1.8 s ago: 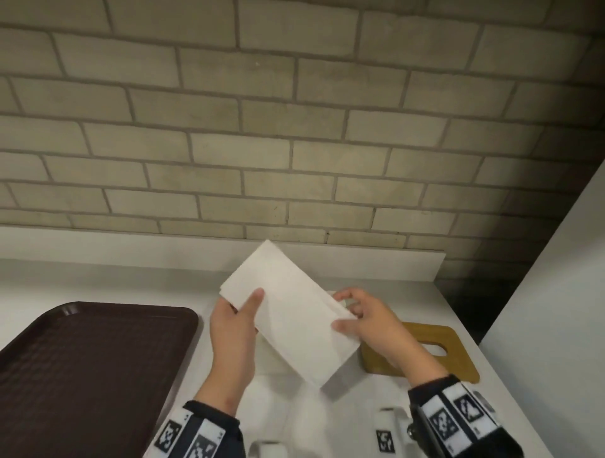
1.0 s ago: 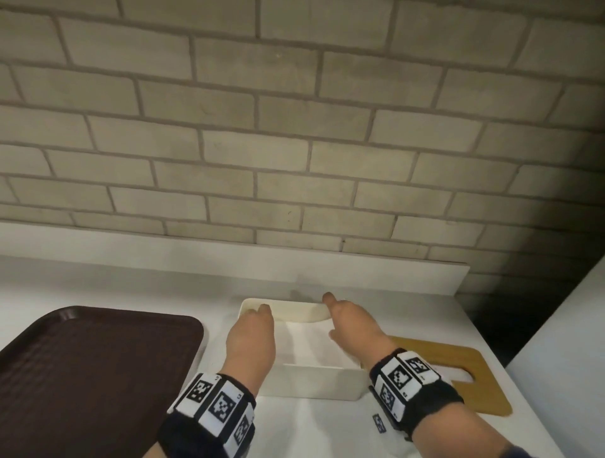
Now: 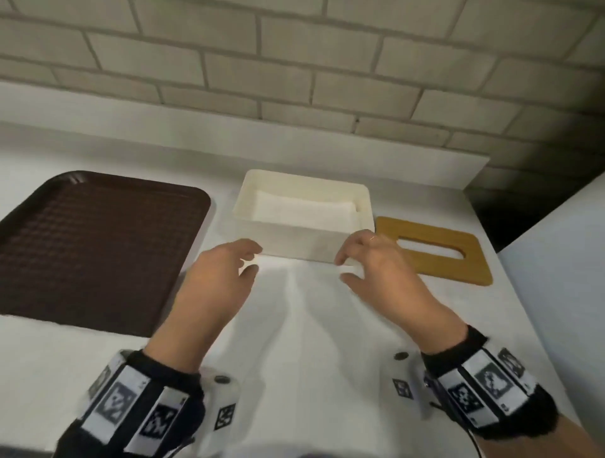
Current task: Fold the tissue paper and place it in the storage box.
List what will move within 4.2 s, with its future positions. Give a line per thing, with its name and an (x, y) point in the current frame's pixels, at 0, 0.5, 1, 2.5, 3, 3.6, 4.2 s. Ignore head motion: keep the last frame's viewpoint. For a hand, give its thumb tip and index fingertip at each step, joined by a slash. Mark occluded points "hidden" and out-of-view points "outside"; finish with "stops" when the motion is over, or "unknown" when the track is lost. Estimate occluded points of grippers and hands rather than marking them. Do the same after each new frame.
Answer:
white folded tissue paper: (317, 345) (308, 377) (323, 283) (306, 298) (302, 303) (323, 300) (303, 280)
left hand: (251, 261)/(262, 246) (255, 292)/(265, 277) (251, 259)/(291, 258) (258, 252)/(291, 245) (260, 250)/(299, 243) (274, 258)/(306, 263) (297, 256)/(309, 243)
right hand: (340, 273)/(333, 261) (335, 360)/(326, 375) (348, 257)/(348, 240) (321, 242)/(324, 234) (326, 246)/(325, 264) (337, 218)/(346, 226) (317, 243)/(312, 227)

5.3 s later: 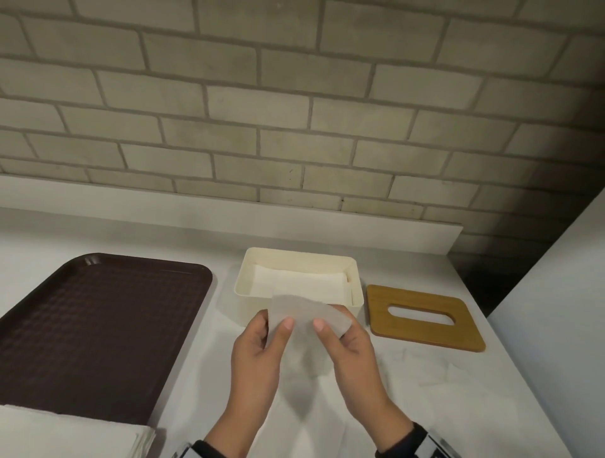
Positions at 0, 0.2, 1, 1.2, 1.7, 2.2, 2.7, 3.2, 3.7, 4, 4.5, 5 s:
white folded tissue paper: (305, 330) (297, 313) (297, 287) stops
white folded tissue paper: hidden hidden hidden hidden hidden (276, 419) (277, 441) (277, 435) (291, 362) (267, 363) (179, 365) (218, 349)
left hand: (290, 318)/(297, 309) (277, 294)/(283, 288) (253, 273)/(254, 253) (255, 272)/(263, 243) (266, 289)/(270, 276) (247, 328)/(253, 309) (227, 359)/(233, 340) (293, 405)/(287, 386) (272, 353)/(276, 333) (254, 340)/(269, 324) (168, 370)/(192, 349) (206, 343)/(224, 344)
right hand: (315, 322)/(312, 304) (304, 344)/(310, 312) (339, 270)/(331, 248) (340, 273)/(332, 241) (322, 297)/(314, 282) (296, 403)/(272, 402) (298, 402)/(295, 417) (282, 382)/(271, 380) (317, 327)/(309, 323) (282, 347)/(284, 337) (313, 386)/(313, 343) (331, 426)/(333, 407)

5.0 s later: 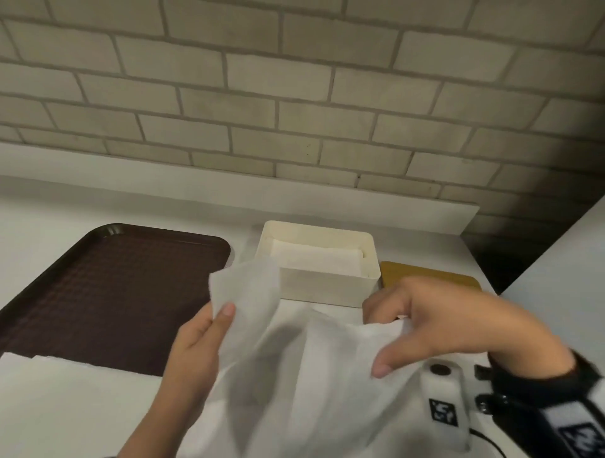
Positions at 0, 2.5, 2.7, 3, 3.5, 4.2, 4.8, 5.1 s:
white folded tissue paper: (246, 310) hidden (324, 271) (329, 232) (321, 246) (341, 259) stops

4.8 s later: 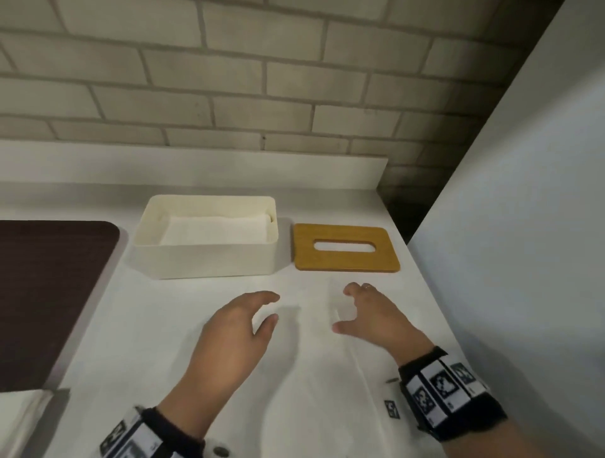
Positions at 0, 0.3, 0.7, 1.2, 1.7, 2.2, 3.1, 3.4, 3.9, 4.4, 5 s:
white folded tissue paper: (326, 368) (326, 368) (328, 340) (206, 318) (234, 317) (265, 294) (195, 301) (203, 296) (299, 268) (280, 267) (284, 256)
left hand: (274, 308)/(280, 288) (291, 309)/(294, 292) (342, 306)/(348, 267) (192, 280)/(217, 279) (219, 276)/(241, 273) (246, 244)/(277, 248) (176, 266)/(200, 263) (187, 270)/(209, 263) (268, 217)/(292, 223) (280, 226)/(300, 222) (277, 243)/(271, 223)
right hand: (330, 327)/(343, 292) (357, 314)/(354, 282) (318, 266)/(329, 246) (338, 364)/(316, 336) (342, 310)/(340, 310) (298, 218)/(297, 215) (341, 371)/(317, 344) (340, 361)/(339, 356) (333, 203)/(334, 197) (313, 227)/(318, 211) (306, 245)/(310, 231)

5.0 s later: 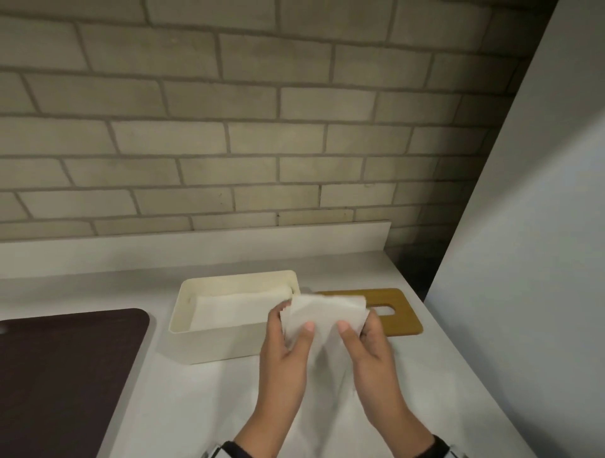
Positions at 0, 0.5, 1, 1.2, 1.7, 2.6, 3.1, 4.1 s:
white folded tissue paper: (324, 335) (325, 328) (285, 319) (245, 284) (228, 302) (269, 311) stops
white folded tissue paper: hidden hidden hidden hidden hidden (332, 409) (332, 409) (247, 361)
left hand: (311, 320)/(303, 302) (306, 328)/(310, 317) (273, 312)/(278, 300) (223, 291)/(211, 275) (187, 313)/(197, 282) (238, 311)/(239, 289) (307, 366)/(310, 344) (247, 368)/(247, 336)
right hand: (339, 321)/(340, 306) (338, 329)/(339, 308) (310, 352)/(316, 321) (314, 295)/(320, 269) (286, 285)/(274, 257) (370, 314)/(369, 309) (408, 435)/(372, 438) (344, 409)/(362, 376)

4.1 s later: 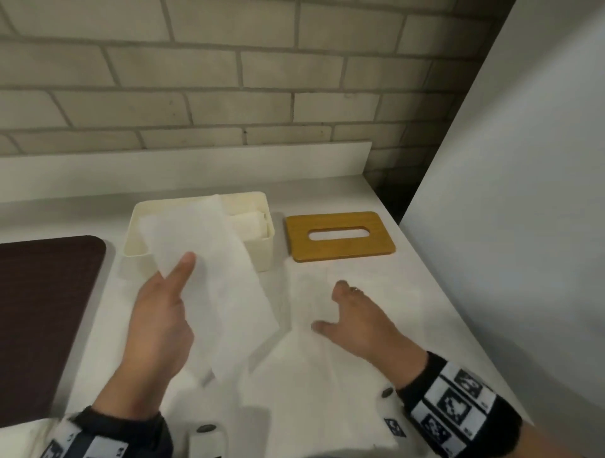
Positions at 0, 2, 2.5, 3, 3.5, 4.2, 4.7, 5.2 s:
white folded tissue paper: (213, 281) (208, 289) (231, 298) (285, 286) (288, 245) (273, 254) (200, 212) (203, 228)
left hand: (210, 287)/(208, 256) (191, 267)/(206, 266) (218, 263)/(228, 262) (261, 243)/(289, 248) (263, 240)/(266, 231) (261, 241)/(266, 232) (154, 220)/(130, 194) (180, 228)/(190, 198)
right hand: (313, 321)/(332, 291) (337, 324)/(371, 279) (338, 293)/(333, 286) (288, 244)/(296, 230) (308, 233)/(307, 214) (280, 262)/(287, 242) (252, 195)/(253, 169) (230, 217)/(217, 197)

